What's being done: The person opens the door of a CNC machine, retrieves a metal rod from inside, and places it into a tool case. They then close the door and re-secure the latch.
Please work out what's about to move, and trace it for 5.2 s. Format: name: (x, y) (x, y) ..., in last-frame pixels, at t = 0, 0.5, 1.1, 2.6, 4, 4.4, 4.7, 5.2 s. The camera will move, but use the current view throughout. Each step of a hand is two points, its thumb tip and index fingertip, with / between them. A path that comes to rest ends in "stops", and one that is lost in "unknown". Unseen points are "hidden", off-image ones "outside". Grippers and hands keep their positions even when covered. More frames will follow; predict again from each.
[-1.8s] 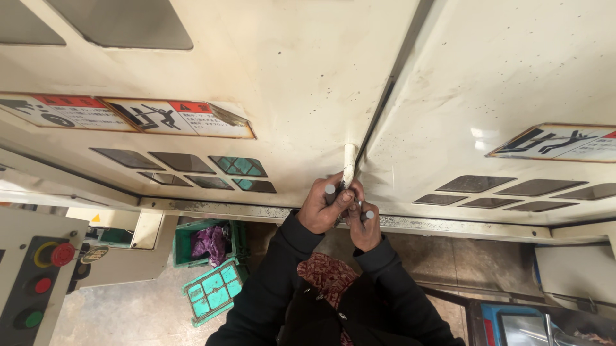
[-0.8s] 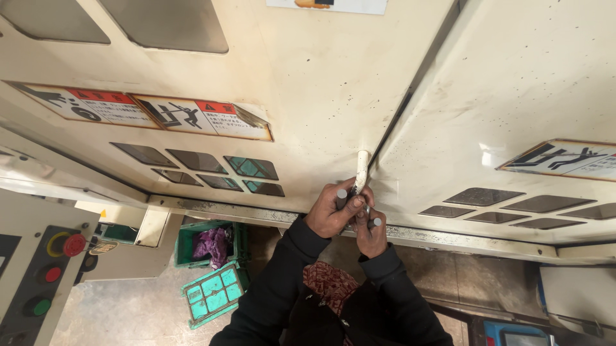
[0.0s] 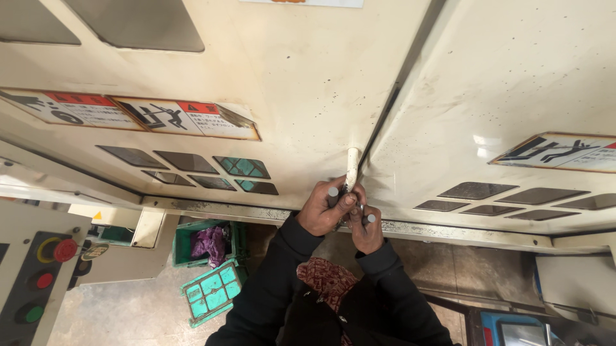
cream sliding machine door with paper diagram and long handle: (226, 111) (224, 121) (208, 120) (211, 120) (211, 119) (213, 118) (208, 115) (205, 113)
cream sliding machine door with chrome handle: (502, 130) (496, 135) (495, 135) (499, 129) (499, 130) (499, 122) (497, 119) (496, 118)
short steel rod: (332, 195) (330, 196) (314, 200) (320, 198) (322, 198) (324, 193) (322, 193) (319, 194)
left hand: (355, 199)/(362, 199) (353, 201)/(360, 205) (333, 201)/(343, 200) (343, 196)/(349, 195) (344, 195)/(350, 192) (346, 192)/(351, 190) stops

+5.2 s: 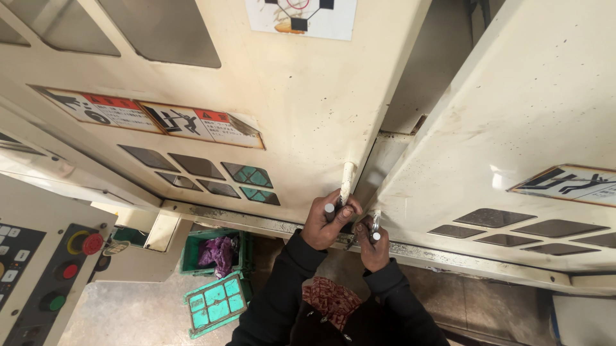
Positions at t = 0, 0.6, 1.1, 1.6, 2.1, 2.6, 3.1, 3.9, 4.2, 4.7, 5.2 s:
cream sliding machine door with paper diagram and long handle: (226, 123) (221, 123) (219, 123) (223, 124) (222, 124) (221, 124) (223, 125) (225, 126) (224, 126) (162, 116) (112, 132)
cream sliding machine door with chrome handle: (515, 149) (511, 150) (509, 150) (513, 151) (511, 153) (511, 154) (512, 154) (513, 155) (514, 156) (511, 159) (530, 207)
short steel rod: (329, 210) (326, 211) (324, 212) (326, 212) (324, 213) (325, 214) (326, 214) (327, 215) (325, 214) (258, 199) (141, 174)
short steel rod: (375, 237) (372, 238) (371, 239) (373, 239) (373, 240) (373, 240) (373, 241) (374, 242) (373, 242) (377, 238) (431, 245)
left hand: (352, 209)/(357, 208) (349, 209)/(354, 210) (347, 210)/(352, 211) (349, 211)/(354, 211) (348, 212)/(353, 212) (349, 212)/(353, 212) (350, 213)/(355, 212) (351, 214)/(356, 213) (349, 214)/(353, 210) (279, 193)/(283, 195) (154, 161)/(163, 162)
right hand: (359, 225)/(356, 231) (356, 225)/(355, 232) (354, 225)/(354, 233) (356, 226)/(355, 232) (355, 227)/(355, 233) (355, 227)/(355, 234) (356, 227)/(355, 234) (356, 228)/(356, 235) (357, 227)/(356, 234) (365, 224)/(370, 234) (426, 226)/(420, 229)

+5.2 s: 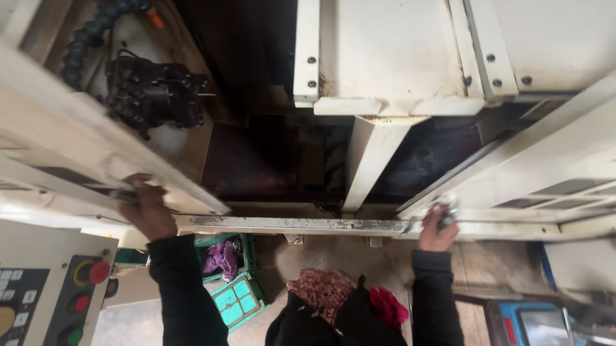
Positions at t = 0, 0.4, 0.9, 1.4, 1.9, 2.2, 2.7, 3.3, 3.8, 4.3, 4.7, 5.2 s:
cream sliding machine door with paper diagram and long handle: (82, 154) (75, 169) outside outside outside outside outside outside outside hidden hidden hidden
cream sliding machine door with chrome handle: (544, 168) (532, 207) hidden hidden hidden hidden hidden hidden hidden (614, 219) stops
short steel rod: (125, 196) (114, 209) (216, 118) (223, 131) (208, 203) (204, 202) (201, 202) (199, 201) (216, 198) (377, 234) (455, 204) (451, 197)
short steel rod: (446, 221) (497, 227) (323, 218) (265, 173) (208, 102) (198, 98) (190, 99) (188, 98) hidden hidden hidden hidden
machined steel rod: (206, 94) (206, 94) (206, 94) (229, 124) (207, 196) (202, 195) (200, 195) (198, 194) (217, 192) (363, 224) (420, 155) (450, 105)
left hand: (137, 179)/(148, 178) (124, 197)/(100, 192) (213, 118)/(216, 102) (226, 131)/(229, 115) (214, 203)/(215, 185) (211, 201)/(209, 182) (209, 200)/(205, 181) (208, 200)/(204, 179) (223, 195)/(222, 181) (380, 235)/(370, 220) (429, 146)/(436, 153) (455, 95)/(457, 103)
right hand: (438, 202)/(432, 206) (502, 204)/(506, 202) (317, 236)/(318, 218) (275, 157)/(272, 162) (215, 99)/(223, 96) (188, 93)/(215, 80) (174, 111)/(206, 90) (173, 108)/(204, 86) (238, 208)/(236, 186) (372, 243)/(368, 231) (439, 204)/(448, 192) (442, 193)/(446, 190)

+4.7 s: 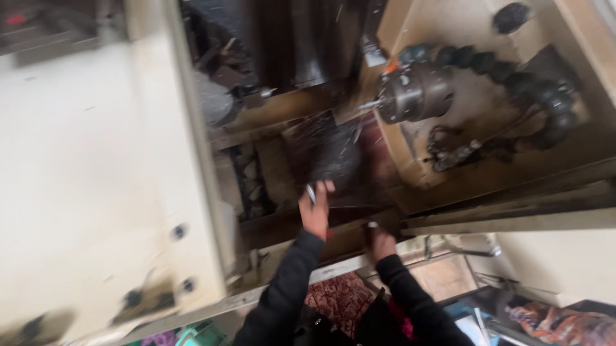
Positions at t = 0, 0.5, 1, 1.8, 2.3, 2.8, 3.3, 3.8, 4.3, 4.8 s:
short steel rod: (372, 229) (364, 225) (332, 156) (356, 105) (372, 103) stops
machined steel rod: (312, 196) (334, 118) (273, 245) (201, 310) (200, 316) (199, 315) (200, 315) (196, 316) stops
machined steel rod: (371, 104) (371, 104) (281, 243) (203, 310) (202, 316) (201, 315) (202, 315) (197, 316) stops
left hand: (320, 181)/(331, 184) (336, 105)/(342, 112) (283, 233)/(292, 233) (212, 295)/(207, 287) (210, 297)/(203, 291) (209, 296)/(200, 287) (210, 300)/(202, 289) (206, 301)/(193, 288) (200, 302)/(191, 294) (203, 306)/(197, 291)
right hand: (356, 231)/(364, 213) (355, 221)/(360, 213) (340, 173)/(330, 149) (363, 115)/(340, 105) (396, 117)/(354, 100) (398, 108)/(352, 98) (332, 133)/(337, 113) (324, 88)/(327, 83) (254, 93)/(246, 71) (349, 171)/(357, 156)

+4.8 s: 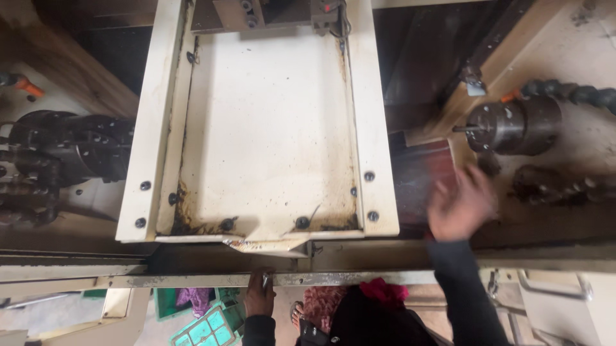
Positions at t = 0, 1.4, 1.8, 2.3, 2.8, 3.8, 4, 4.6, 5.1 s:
cream sliding machine door with paper diagram and long handle: hidden outside outside outside outside (169, 178) (160, 175) (186, 199) (186, 199)
cream sliding machine door with chrome handle: (573, 308) hidden (364, 223) (392, 223) (400, 226) (480, 194) (483, 191) (387, 192) (387, 192)
machined steel rod: (264, 281) outside outside outside (43, 306) (281, 301) (271, 299) (282, 324) outside
machined steel rod: (267, 281) outside outside outside (47, 297) (285, 292) (277, 291) (291, 324) outside
left hand: (272, 274)/(268, 259) outside outside outside (65, 285)/(43, 281) (300, 297)/(299, 285) (292, 294)/(295, 284) (283, 300)/(290, 296) outside/(361, 340)

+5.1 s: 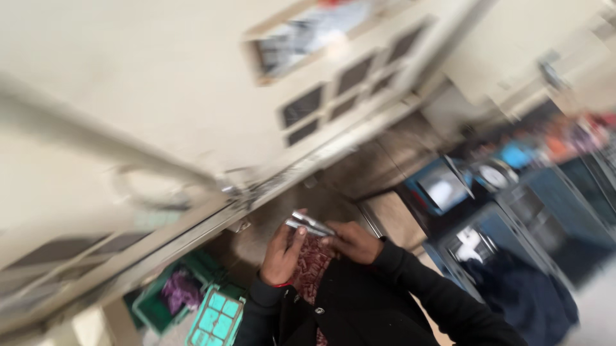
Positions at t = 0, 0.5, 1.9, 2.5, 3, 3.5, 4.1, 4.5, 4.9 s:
machined steel rod: (306, 228) (460, 237) (474, 256) (387, 233) (343, 248) (344, 243) (361, 244) (334, 244) (352, 247)
machined steel rod: (313, 222) (467, 235) (481, 254) (397, 224) (360, 242) (366, 238) (369, 242) (359, 235) (359, 244)
small metal gauge: hidden hidden hidden (370, 260) (342, 254) (335, 249) (329, 238) (337, 247) (337, 243)
left hand: (302, 229)/(302, 212) (338, 234)/(341, 222) (335, 258)/(339, 242) (367, 249)/(375, 245) (336, 226)/(347, 237) (332, 224)/(343, 234) (323, 220)/(335, 227) (329, 224)/(341, 236) (333, 224)/(342, 233)
right hand: (327, 239)/(328, 239) (470, 250)/(478, 249) (469, 260)/(480, 262) (391, 251)/(390, 236) (357, 258)/(360, 254) (358, 254)/(356, 242) (348, 253)/(357, 241) (350, 251)/(349, 243) (344, 257)/(346, 251)

